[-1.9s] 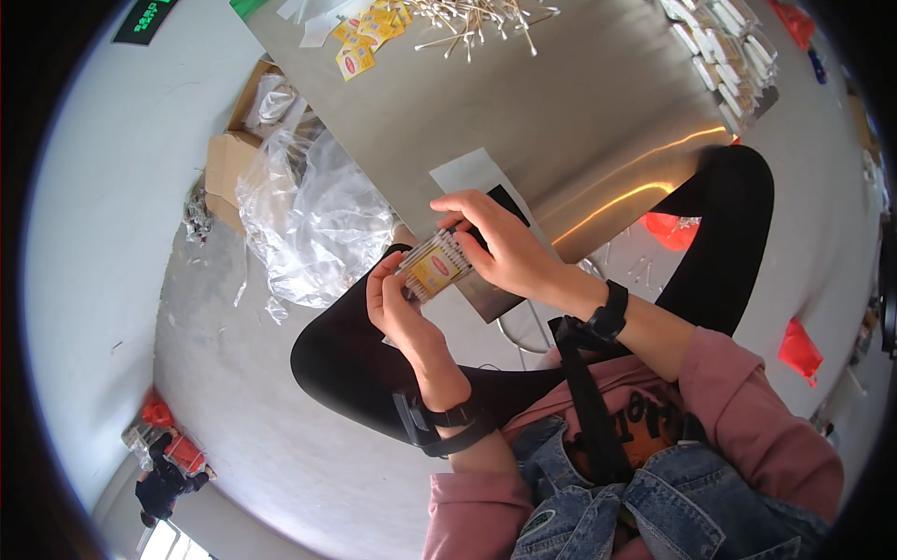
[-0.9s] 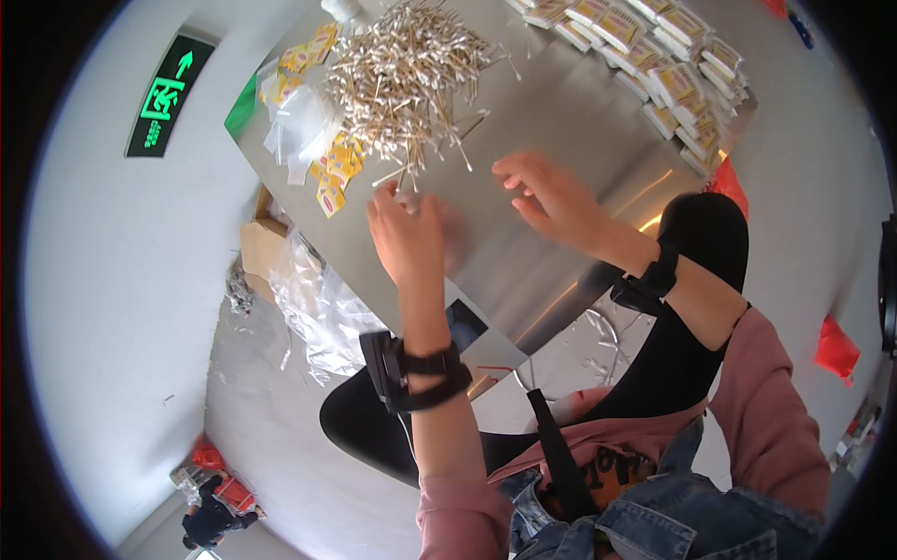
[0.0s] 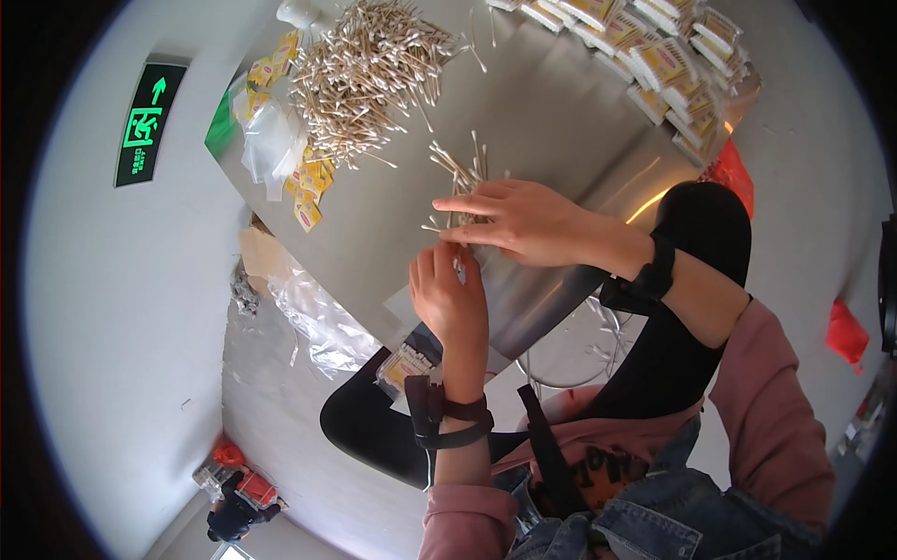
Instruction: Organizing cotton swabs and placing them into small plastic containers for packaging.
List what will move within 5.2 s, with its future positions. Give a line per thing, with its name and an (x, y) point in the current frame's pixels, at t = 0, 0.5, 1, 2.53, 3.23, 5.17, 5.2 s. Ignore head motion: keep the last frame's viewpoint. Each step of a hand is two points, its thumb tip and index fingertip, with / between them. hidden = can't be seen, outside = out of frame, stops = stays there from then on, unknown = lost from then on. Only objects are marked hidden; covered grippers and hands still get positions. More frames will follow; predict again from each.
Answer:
bunch of wooden cotton swabs: (460, 210) (460, 230) (464, 233) (471, 226) (465, 230) (473, 247) (478, 251)
small bunch of wooden cotton swabs: (462, 168) (474, 163) (472, 165) (478, 167) (503, 160) stops
left hand: (464, 250)/(454, 249) (437, 249)/(427, 250) (413, 228)/(410, 238) (490, 238)/(448, 230) (462, 234)/(451, 228) (458, 264)/(456, 251) (463, 268)/(461, 255)
right hand: (494, 234)/(455, 233) (505, 204)/(477, 200) (498, 190)/(482, 181) (552, 193)/(509, 177) (498, 202)/(486, 193) (509, 159)/(510, 157) (505, 158)/(507, 156)

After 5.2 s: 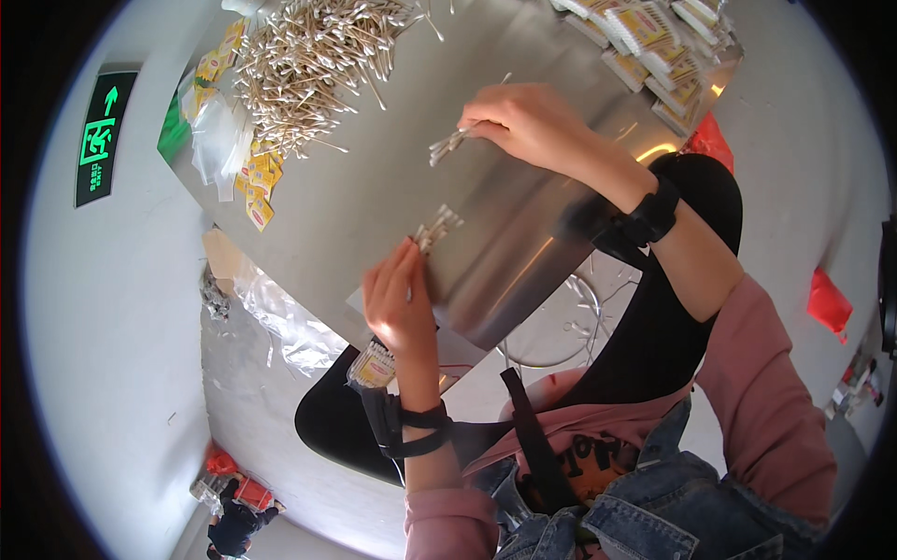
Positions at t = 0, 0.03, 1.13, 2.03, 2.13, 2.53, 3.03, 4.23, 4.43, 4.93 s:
bunch of wooden cotton swabs: (433, 234) (439, 238) (462, 229) (443, 242) (443, 242) (443, 242) (443, 242) (443, 242) (443, 242) (451, 229)
small bunch of wooden cotton swabs: (457, 137) (455, 135) (442, 148) stops
single wooden cotton swab: hidden hidden hidden hidden hidden (474, 235) (471, 245) (487, 243) (508, 250) (537, 166)
left hand: (419, 253)/(415, 239) (425, 256)/(422, 243) (511, 230)/(429, 201) (402, 277)/(373, 260) (405, 283)/(379, 269) (414, 286)/(397, 279) (418, 269)/(409, 268) (491, 277)/(474, 277) (513, 280)/(495, 278) (460, 254)/(453, 255)
right hand: (468, 134)/(470, 131) (465, 133)/(466, 131) (650, 115)/(633, 116) (499, 150)/(479, 131) (499, 158)/(483, 141) (502, 208)/(495, 206) (495, 220)/(493, 215) (477, 228)/(486, 244) (492, 232)/(514, 255) (507, 151)/(507, 177)

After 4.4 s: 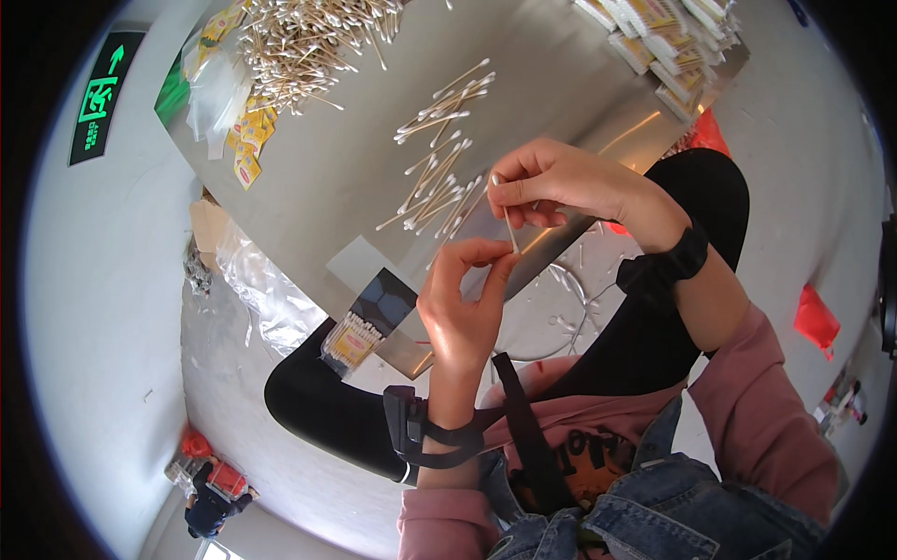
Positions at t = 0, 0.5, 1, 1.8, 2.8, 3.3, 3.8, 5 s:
bunch of wooden cotton swabs: (439, 197) (448, 190) (442, 189) (440, 194) (449, 206) (452, 197) (440, 231) (446, 202)
single wooden cotton swab: (506, 216) (542, 132) hidden hidden hidden hidden hidden hidden
left hand: (509, 250)/(490, 245) (454, 222)/(446, 223) (450, 220)/(443, 219) (461, 235)/(420, 195) (434, 241)/(424, 229) (440, 229)/(437, 221) (424, 255)/(423, 248) (419, 211)/(415, 200)
right hand: (491, 194)/(512, 222) (512, 114)/(510, 141) (493, 178)/(494, 169) (752, 155)/(753, 149) (482, 184)/(465, 175) (485, 171)/(483, 171) (477, 157)/(469, 153) (472, 213)/(471, 208)

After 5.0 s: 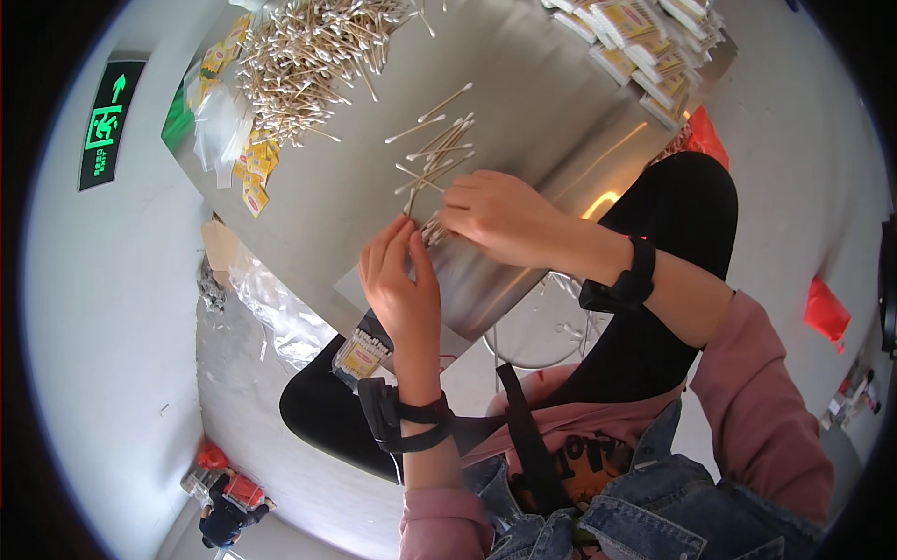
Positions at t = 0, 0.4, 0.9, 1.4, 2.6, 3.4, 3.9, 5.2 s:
bunch of wooden cotton swabs: (433, 228) (441, 221) (450, 225) (454, 240) (433, 244) (447, 236) (455, 239) (438, 257)
small bunch of wooden cotton swabs: (442, 141) (429, 147) (430, 130) (422, 131) (434, 135) stops
left hand: (411, 236)/(407, 225) (449, 243)/(425, 222) (435, 249)/(430, 238) (510, 244)/(431, 214) (415, 284)/(357, 262) (511, 253)/(428, 217) (507, 259)/(430, 224) (503, 284)/(415, 259)
right hand: (461, 234)/(460, 230) (449, 191)/(435, 184) (451, 160)/(441, 164) (441, 149)/(446, 150) (470, 198)/(442, 191) (472, 199)/(463, 180) (477, 194)/(460, 175) (469, 172)/(456, 145)

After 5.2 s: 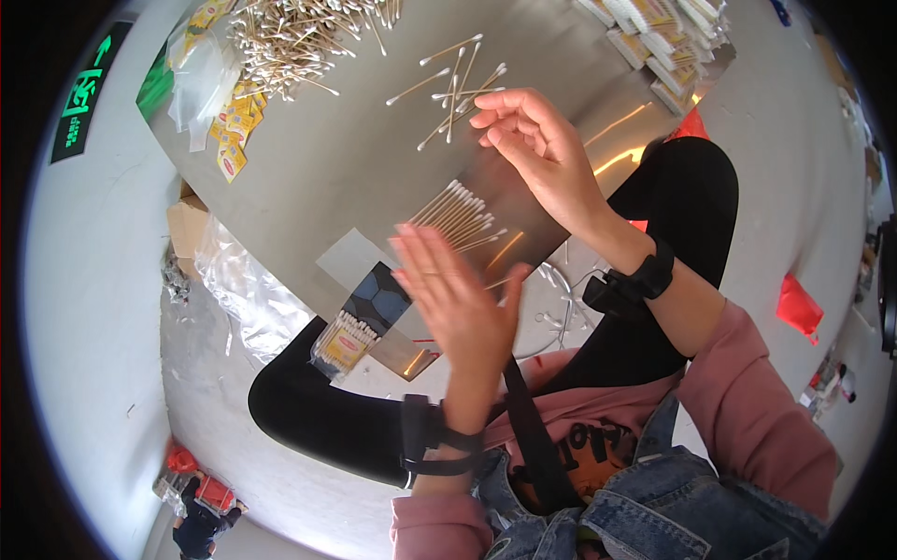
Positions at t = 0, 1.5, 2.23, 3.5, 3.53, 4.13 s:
bunch of wooden cotton swabs: (451, 221) (453, 220) (452, 222) (431, 212) (431, 212) (433, 221)
left hand: (510, 260)/(417, 228) (508, 226)/(414, 198) (449, 232)/(441, 233) (376, 265)/(339, 228) (368, 267)/(333, 229) (372, 265)/(353, 213)
right hand: (485, 134)/(472, 106) (544, 145)/(542, 134) (535, 146)/(532, 132) (456, 163)/(426, 141) (457, 155)/(426, 135) (464, 167)/(430, 149)

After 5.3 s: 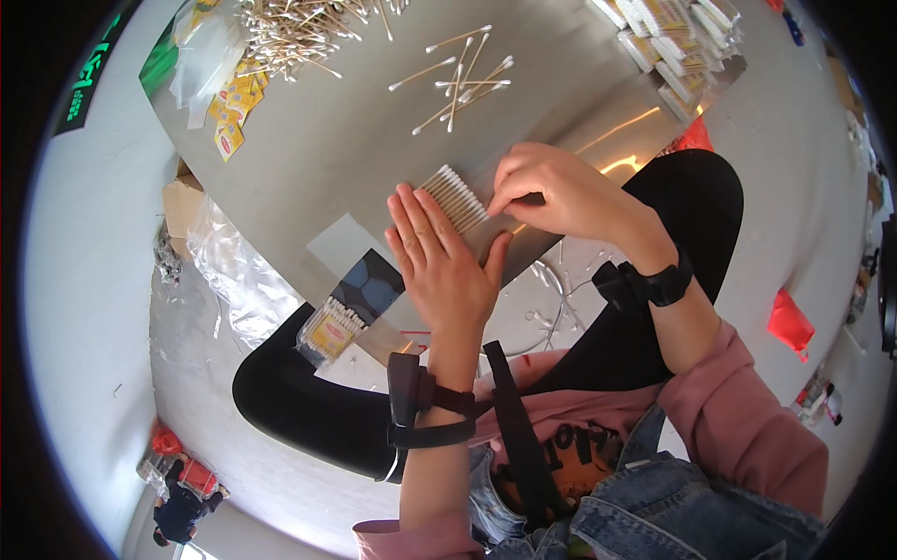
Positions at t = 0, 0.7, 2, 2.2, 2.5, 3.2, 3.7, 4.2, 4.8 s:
bunch of wooden cotton swabs: (448, 204) (448, 205) (448, 205) (448, 205) (448, 205) (448, 205) (450, 218) (453, 227) (457, 222)
pair of wooden cotton swabs: hidden hidden (430, 179) (430, 179) (430, 179) (432, 180) (430, 147) stops
right hand: (511, 208)/(504, 211) (504, 200)/(499, 204) (487, 183)/(478, 185) (485, 179)/(477, 181) (482, 177)/(476, 180) (472, 171)/(465, 173) (462, 132)/(461, 128) (467, 128)/(452, 90) (483, 150)/(455, 121)

